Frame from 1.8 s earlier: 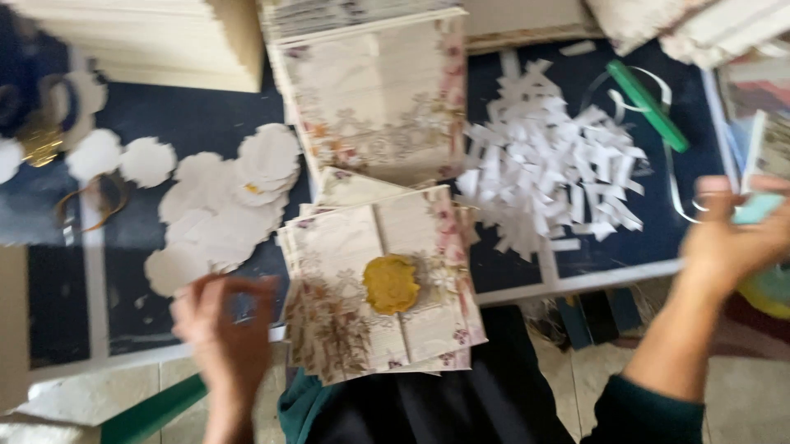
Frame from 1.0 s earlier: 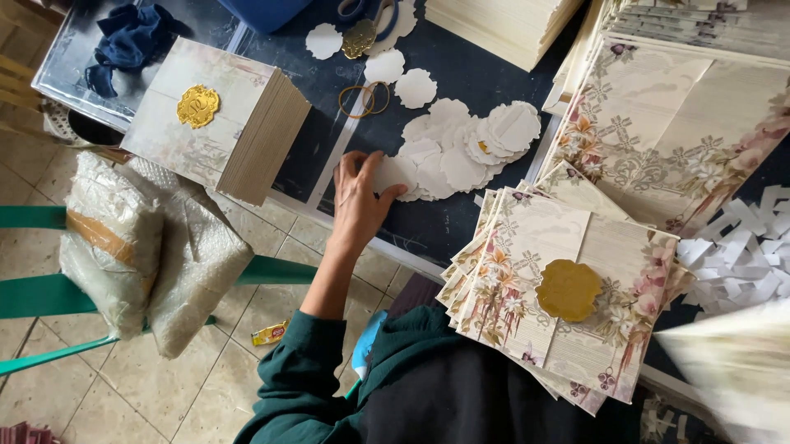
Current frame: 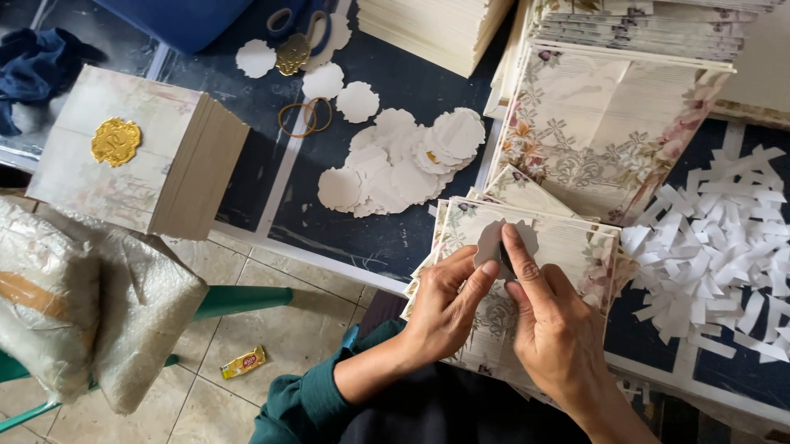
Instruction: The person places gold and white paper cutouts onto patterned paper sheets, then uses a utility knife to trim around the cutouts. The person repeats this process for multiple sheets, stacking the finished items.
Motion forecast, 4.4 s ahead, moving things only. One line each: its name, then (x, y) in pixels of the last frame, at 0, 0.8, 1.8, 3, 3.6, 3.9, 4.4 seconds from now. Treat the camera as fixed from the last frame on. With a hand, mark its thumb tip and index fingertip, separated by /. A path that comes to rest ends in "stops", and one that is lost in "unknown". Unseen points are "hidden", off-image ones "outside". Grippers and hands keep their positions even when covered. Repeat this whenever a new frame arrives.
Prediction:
light teal utility knife: (509, 261) (723, 245) (592, 290) (583, 285) (574, 287) (570, 285) (730, 281)
gold seal cutout with white back: (506, 243) (532, 248) (536, 290) (525, 293) stops
left hand: (490, 264)/(466, 300) (517, 260)/(515, 296) (512, 274)/(498, 274) (508, 283)/(486, 293) (505, 287)/(483, 297) (506, 285)/(482, 299) (485, 275)/(446, 225)
right hand: (513, 282)/(513, 234) (693, 251)/(727, 246) (559, 294)/(574, 282) (544, 293)/(556, 281) (538, 295)/(552, 285) (537, 293)/(549, 283) (690, 270)/(707, 266)

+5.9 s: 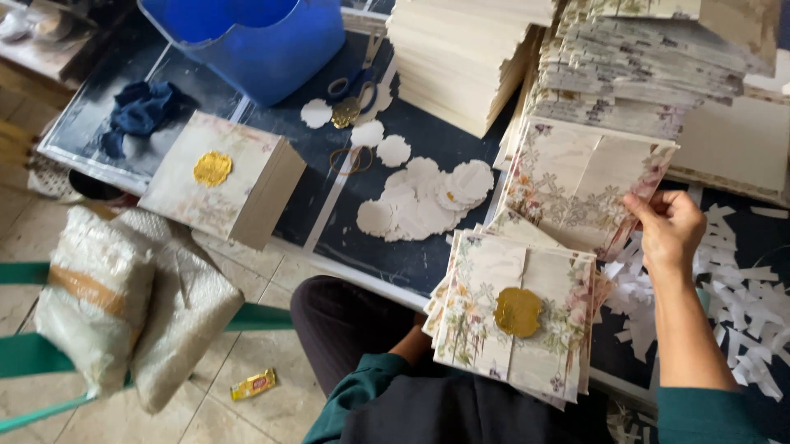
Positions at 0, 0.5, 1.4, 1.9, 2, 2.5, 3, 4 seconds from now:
light teal utility knife: hidden (684, 332) (696, 314) (621, 268) (576, 266) (580, 282) (585, 300) (543, 298)
floral patterned card: (585, 185) (684, 190) (510, 299) stops
gold seal cutout with white back: hidden hidden (445, 164) (502, 224) (511, 239) (523, 268) (544, 265) (509, 297)
left hand: (445, 376)/(443, 357) (388, 336)/(385, 334) (447, 176)/(438, 156) (497, 238)/(491, 219) (511, 251)/(506, 240) (516, 279)/(512, 270) (523, 262)/(520, 222) (496, 292)/(480, 296)
right hand: (625, 195)/(647, 197) (778, 235)/(787, 224) (687, 320)/(713, 320) (618, 278)/(630, 254) (573, 279)/(576, 253) (589, 274)/(600, 236) (558, 279)/(564, 284) (523, 292)/(523, 274)

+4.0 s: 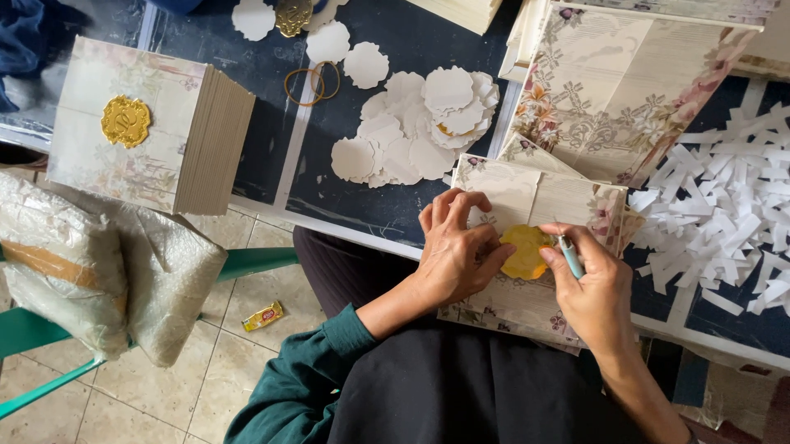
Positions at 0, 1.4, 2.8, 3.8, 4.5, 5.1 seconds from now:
light teal utility knife: (570, 257) outside (561, 241) (608, 262) (568, 248) (557, 245)
floral patterned card: (623, 92) (693, 176) (524, 255) stops
gold seal cutout with white back: hidden (428, 79) (566, 231) (553, 250) (521, 258) (518, 256)
left hand: (511, 250)/(491, 254) (419, 92)/(406, 89) (551, 240)/(535, 271) (517, 199)/(508, 164) (508, 255)/(486, 258) (505, 253)/(479, 259)
right hand: (544, 246)/(544, 226) (759, 235)/(783, 225) (568, 258)/(574, 212) (576, 252)/(582, 234) (533, 253)/(545, 236) (527, 252)/(542, 240)

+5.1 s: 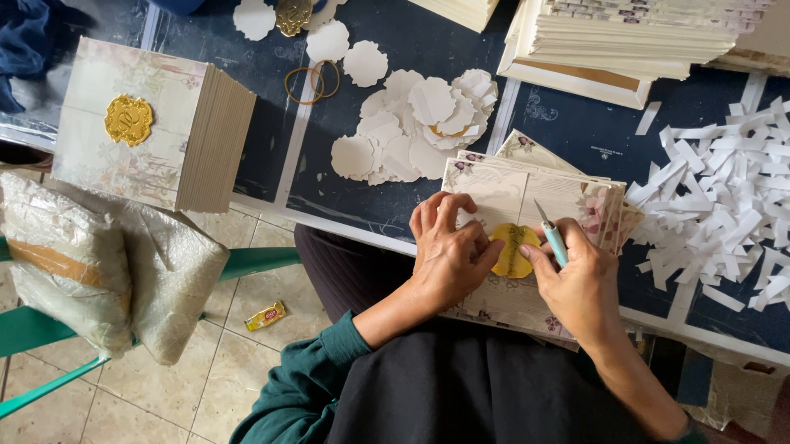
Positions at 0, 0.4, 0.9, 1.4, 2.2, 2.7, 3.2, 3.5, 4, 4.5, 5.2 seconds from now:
light teal utility knife: (553, 239) (600, 218) (707, 193) stops
stack of floral cards with gold seals: (523, 250) (523, 250) (516, 251) (555, 271) (574, 227) (365, 207) (92, 117) stops
floral patterned card: (520, 248) (520, 248) (511, 246) (556, 276) (564, 267) (362, 210) (67, 110) (74, 112) stops
gold seal cutout with white back: (513, 250) (513, 252) (509, 250) (557, 284) (429, 240) (356, 214) (45, 105) (52, 105) stops
pile of white scalloped cutouts: (415, 126) (415, 126) (415, 126) (415, 126) (415, 126) (415, 126) (415, 126) (415, 126) (415, 126) (407, 64) (429, 60)
pile of white paper strips: (718, 207) (718, 207) (718, 207) (718, 207) (718, 207) (718, 207) (718, 207) (718, 207) (718, 207) (718, 207) outside
left hand: (500, 248)/(475, 254) (486, 244)/(451, 209) (481, 235)/(461, 220) (522, 285)/(524, 236) (492, 271)/(477, 165) (303, 242)/(314, 235) (34, 160)/(84, 179) (199, 136)/(181, 125) (360, 103)/(313, 30) (434, 120)/(384, 41) (517, 146)/(505, 79)
right hand: (523, 246)/(538, 235) (570, 225)/(612, 204) (588, 290)/(600, 294) (603, 293)/(612, 267) (567, 282)/(636, 228) (535, 232)/(539, 195) (572, 228)/(581, 202) (512, 225)/(544, 177) (462, 230)/(499, 154) (466, 135)/(507, 54) (677, 225)/(729, 177)

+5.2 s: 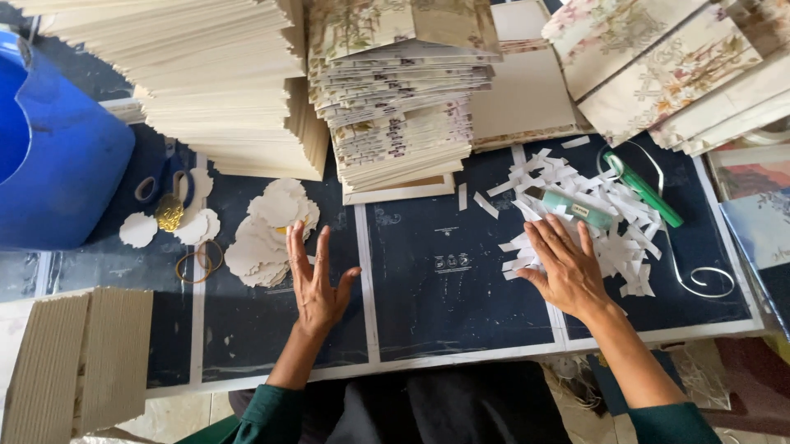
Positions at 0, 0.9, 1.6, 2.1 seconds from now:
pile of white paper strips: (580, 222) (523, 242) stops
right hand: (513, 274)/(523, 227) (482, 229)/(493, 190) (509, 52)/(520, 10) outside

